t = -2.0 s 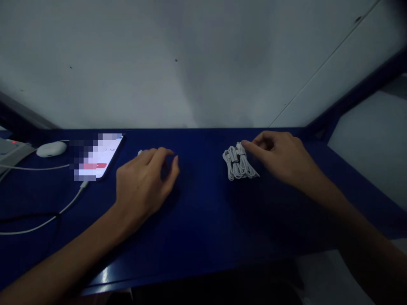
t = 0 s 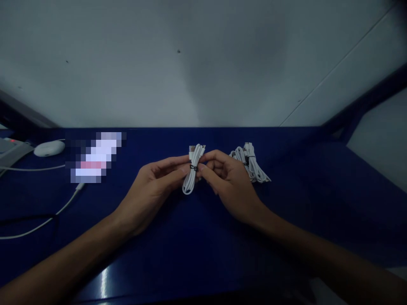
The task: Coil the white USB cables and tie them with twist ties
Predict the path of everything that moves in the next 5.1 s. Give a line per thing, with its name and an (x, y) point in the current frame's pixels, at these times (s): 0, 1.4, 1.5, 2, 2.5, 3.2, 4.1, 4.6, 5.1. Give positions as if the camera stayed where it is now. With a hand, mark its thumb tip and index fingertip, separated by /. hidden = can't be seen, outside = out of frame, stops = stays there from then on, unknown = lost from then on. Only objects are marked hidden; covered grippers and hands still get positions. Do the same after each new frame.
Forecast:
coiled white USB cable: (193, 168) (200, 172) (200, 173) (199, 174) (197, 175) (197, 175) (196, 174) (196, 173) (203, 175)
black twist tie: (193, 167) hidden hidden (195, 176) (195, 176) (194, 176) (194, 176) (194, 174) (204, 173)
left hand: (193, 166)/(198, 155) (201, 179)/(202, 172) (202, 181)/(203, 175) (201, 182)/(202, 174) (201, 181)/(201, 174) (199, 180)/(201, 176) (202, 182)/(201, 176) (203, 179)/(204, 171) (202, 174)/(216, 182)
right hand: (198, 166)/(195, 167) (192, 165)/(198, 175) (190, 167)/(200, 177) (192, 165)/(201, 174) (194, 163)/(200, 173) (193, 166)/(201, 174) (192, 167)/(201, 174) (197, 160)/(203, 174) (215, 151)/(202, 158)

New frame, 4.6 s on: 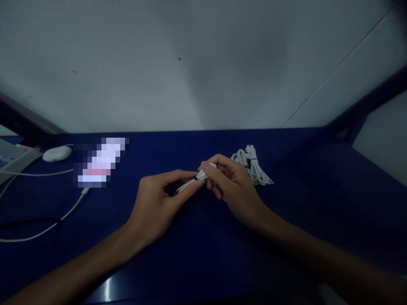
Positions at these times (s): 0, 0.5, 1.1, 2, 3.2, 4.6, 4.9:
coiled white USB cable: (197, 178) (205, 179) (196, 171) (195, 170) (188, 169) (185, 172) (183, 171)
black twist tie: (195, 179) (205, 178) (196, 170) (193, 171) (195, 172) stops
left hand: (204, 183)/(205, 175) (203, 179)/(218, 186) (200, 179)/(196, 158) (203, 182)/(198, 169) (193, 170)/(198, 165) (192, 168)/(198, 162) (191, 166)/(194, 162)
right hand: (199, 164)/(204, 178) (215, 156)/(203, 162) (198, 166)/(201, 179) (194, 172)/(204, 177) (195, 170)/(209, 175) (198, 167)/(210, 185) (200, 169)/(206, 181)

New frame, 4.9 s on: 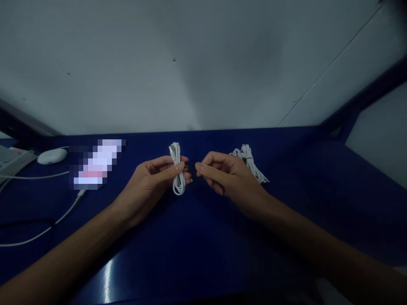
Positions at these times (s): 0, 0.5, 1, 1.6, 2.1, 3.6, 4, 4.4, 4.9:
right hand: (193, 167)/(200, 179) (195, 167)/(205, 181) (194, 170)/(202, 183) (195, 169)/(196, 179) (191, 173)/(191, 178) (196, 165)/(197, 188) (195, 168)/(208, 188) (197, 166)/(205, 188) (198, 168)/(202, 185)

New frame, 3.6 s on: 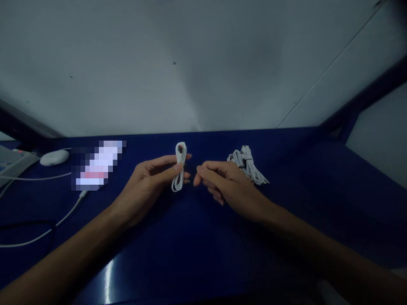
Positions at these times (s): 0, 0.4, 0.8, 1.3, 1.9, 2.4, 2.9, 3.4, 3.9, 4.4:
coiled white USB cable: (179, 167) (180, 166) (179, 166) (177, 166) (176, 165) (181, 170) (182, 172) (182, 174) (182, 175) (185, 171)
left hand: (185, 164)/(190, 154) (184, 166)/(189, 155) (186, 164)/(189, 155) (184, 164)/(188, 155) (183, 161)/(187, 153) (187, 168)/(192, 158) (188, 171)/(194, 161) (187, 174)/(191, 164) (189, 175)/(188, 167) (191, 174)/(193, 161)
right hand: (196, 166)/(197, 188) (194, 169)/(208, 189) (197, 167)/(205, 189) (198, 169)/(202, 186) (200, 169)/(198, 178) (192, 173)/(192, 176) (192, 178)/(192, 175) (194, 174)/(193, 175) (196, 172)/(194, 175) (193, 173)/(191, 178)

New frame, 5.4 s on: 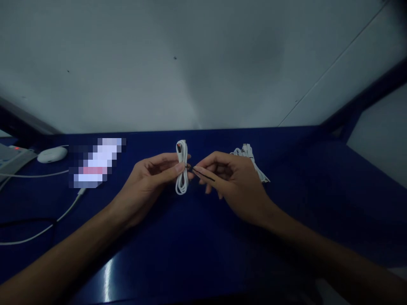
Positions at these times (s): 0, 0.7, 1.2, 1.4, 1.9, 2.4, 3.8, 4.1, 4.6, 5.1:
coiled white USB cable: (182, 167) (182, 169) (180, 167) (181, 167) (181, 167) (180, 165) (181, 166) (179, 165) (179, 163) (176, 161)
black twist tie: (199, 173) (199, 171) (198, 171) (198, 169) (200, 169) (197, 168) (197, 174) (196, 172) (194, 166) (194, 173)
left hand: (187, 165)/(192, 157) (190, 169)/(190, 161) (187, 168)/(185, 161) (187, 167)/(184, 161) (188, 167)/(184, 162) (189, 168)/(183, 160) (186, 168)/(184, 160) (184, 167)/(184, 158) (185, 162)/(183, 157) (186, 163)/(181, 155)
right hand: (193, 171)/(192, 176) (188, 175)/(199, 187) (189, 171)/(191, 177) (188, 172)/(192, 176) (188, 170)/(198, 187) (188, 172)/(192, 179) (197, 165)/(199, 181) (195, 165)/(197, 183) (197, 168)/(196, 170) (191, 174)/(193, 180)

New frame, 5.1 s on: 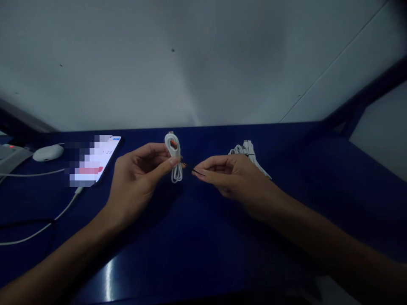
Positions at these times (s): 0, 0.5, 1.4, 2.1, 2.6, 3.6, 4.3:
coiled white USB cable: (174, 158) (174, 157) (182, 160) (177, 157) (174, 157) (183, 167) (172, 159)
black twist tie: (194, 170) (194, 170) (197, 161) (194, 165) (190, 169) (190, 168) (185, 179)
left hand: (186, 160)/(180, 152) (186, 159)/(179, 151) (188, 166)/(185, 155) (185, 161)/(184, 153) (180, 158)/(180, 153) (187, 163)/(187, 163) (178, 152)/(177, 154)
right hand: (191, 171)/(193, 178) (189, 175)/(192, 179) (202, 166)/(204, 166) (196, 173)/(199, 172) (192, 176)/(195, 179) (196, 171)/(193, 174) (189, 180)/(187, 183)

